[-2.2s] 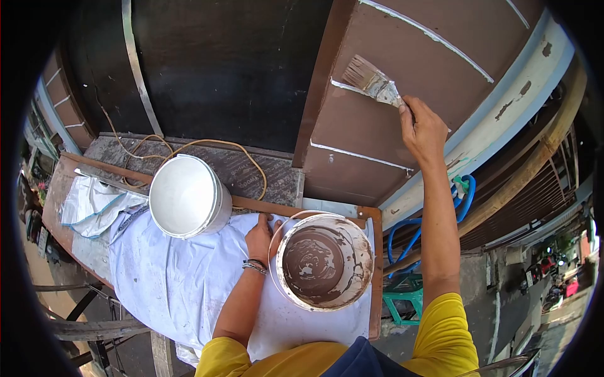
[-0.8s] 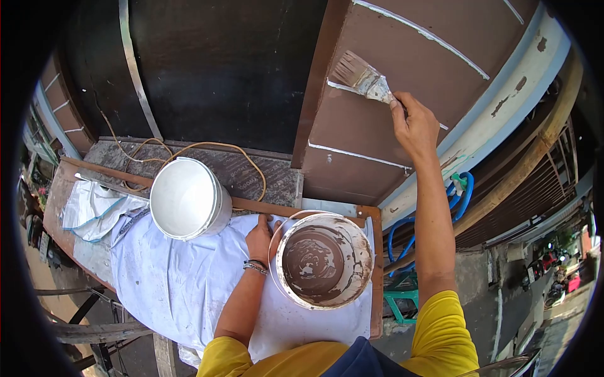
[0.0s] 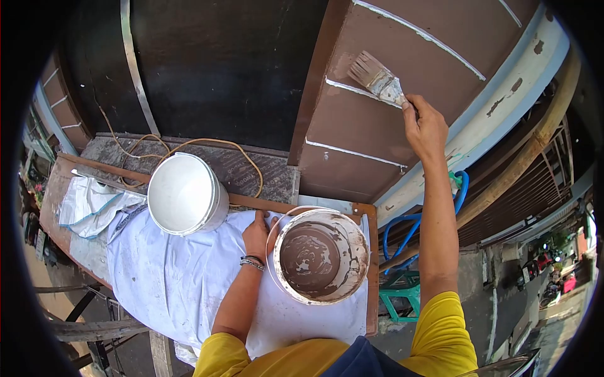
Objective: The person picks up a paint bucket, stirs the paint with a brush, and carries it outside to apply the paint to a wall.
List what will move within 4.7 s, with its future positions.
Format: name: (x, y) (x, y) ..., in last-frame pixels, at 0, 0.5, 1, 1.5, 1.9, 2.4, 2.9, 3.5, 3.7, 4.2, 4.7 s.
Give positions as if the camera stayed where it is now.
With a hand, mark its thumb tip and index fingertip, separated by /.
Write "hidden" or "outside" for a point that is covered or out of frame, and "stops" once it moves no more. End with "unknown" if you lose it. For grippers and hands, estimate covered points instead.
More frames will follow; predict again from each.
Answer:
paintbrush: (384, 84) (367, 80) (343, 121) (349, 115) (366, 123) (366, 199) (341, 172) (350, 174) (353, 181) (335, 176) (354, 197)
right hand: (407, 105)/(406, 99) (393, 96)/(393, 91) (367, 137)/(364, 135) (371, 130)/(369, 128) (387, 139)/(384, 137) (376, 214)/(376, 211) (353, 183)/(356, 177) (362, 184)/(365, 181) (364, 193)/(367, 189) (348, 187)/(350, 183) (358, 217)/(357, 212)

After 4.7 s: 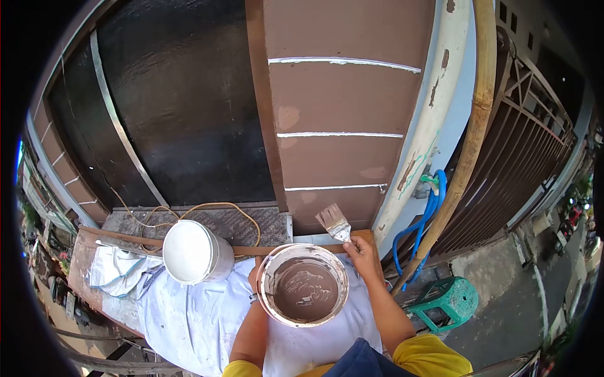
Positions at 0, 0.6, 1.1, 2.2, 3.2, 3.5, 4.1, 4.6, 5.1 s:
paintbrush: (338, 227) (383, 139) (376, 111) (371, 60) (372, 53) (373, 54) (378, 50) (369, 52) (374, 55)
right hand: (345, 244)/(345, 240) (384, 162)/(382, 158) (367, 128)/(371, 124) (381, 76)/(384, 73) (386, 66)/(394, 63) (384, 65)/(393, 62) (393, 64)/(401, 61) stops

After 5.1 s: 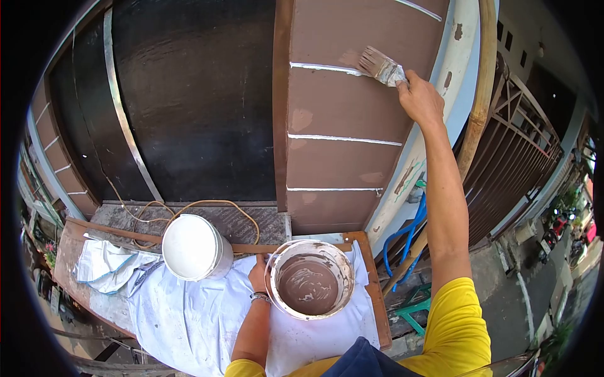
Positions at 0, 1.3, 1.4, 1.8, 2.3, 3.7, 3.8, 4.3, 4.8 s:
paintbrush: (389, 72) (340, 49) (337, 44) (327, 34) (323, 101) (329, 95) (331, 96) (344, 95) (355, 98)
right hand: (402, 82)/(407, 78) (355, 56)/(361, 53) (351, 54)/(358, 49) (348, 41)/(356, 39) (336, 110)/(342, 105) (341, 104)/(344, 103) (343, 104)/(345, 105) (355, 105)/(356, 109) (366, 108)/(366, 112)

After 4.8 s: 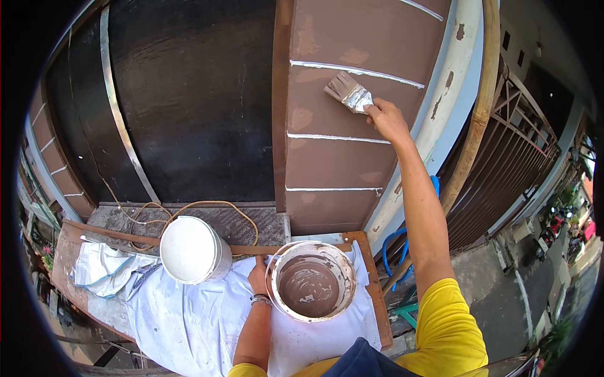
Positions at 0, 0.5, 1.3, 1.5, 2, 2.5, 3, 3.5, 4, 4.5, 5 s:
paintbrush: (356, 97) (369, 99) (378, 112) (381, 112) (341, 114) (318, 93) (336, 94) (333, 94) (324, 93) (324, 91) (330, 91)
right hand: (368, 107)/(367, 111) (380, 108)/(378, 116) (373, 122)/(367, 121) (374, 122)/(369, 122) (347, 128)/(355, 124) (325, 107)/(339, 97) (340, 108)/(354, 102) (338, 108)/(353, 103) (329, 108)/(343, 98) (330, 106)/(343, 97) (335, 106)/(348, 95)

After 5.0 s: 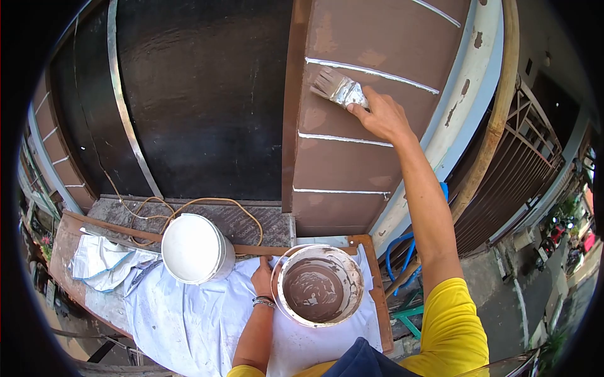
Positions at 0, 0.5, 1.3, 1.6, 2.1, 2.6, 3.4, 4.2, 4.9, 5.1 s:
paintbrush: (346, 91) (353, 93) (364, 95) (376, 98) (388, 101) (404, 109) (397, 119) (380, 102) (373, 101) (372, 100)
right hand: (351, 107)/(364, 97) (358, 108)/(370, 101) (370, 109)/(382, 105) (381, 112)/(392, 107) (391, 116)/(402, 110) (405, 123)/(413, 119) (389, 129)/(378, 119) (372, 106)/(361, 99) (364, 105)/(353, 99) (363, 105)/(352, 99)

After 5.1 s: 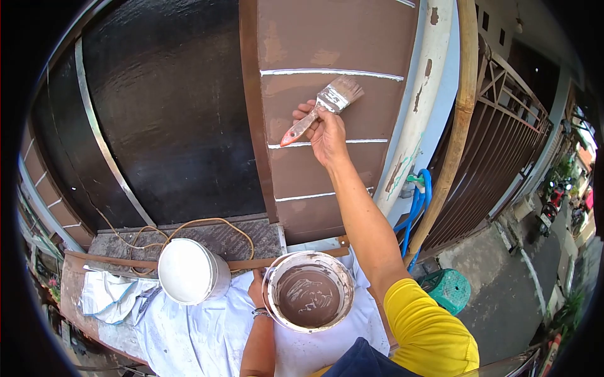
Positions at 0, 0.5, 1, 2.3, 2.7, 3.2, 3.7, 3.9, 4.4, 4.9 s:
paintbrush: (330, 101) (324, 101) (319, 101) (296, 105) (286, 105) (273, 115) (390, 115) (378, 109) (396, 110) (386, 109)
right hand: (322, 107)/(311, 103) (316, 108)/(304, 105) (311, 109)/(299, 107) (289, 115)/(277, 113) (279, 117)/(267, 115) (272, 129)/(259, 128) (378, 124)/(373, 125) (373, 122)/(385, 111) (388, 123)/(394, 111) (379, 123)/(397, 111)

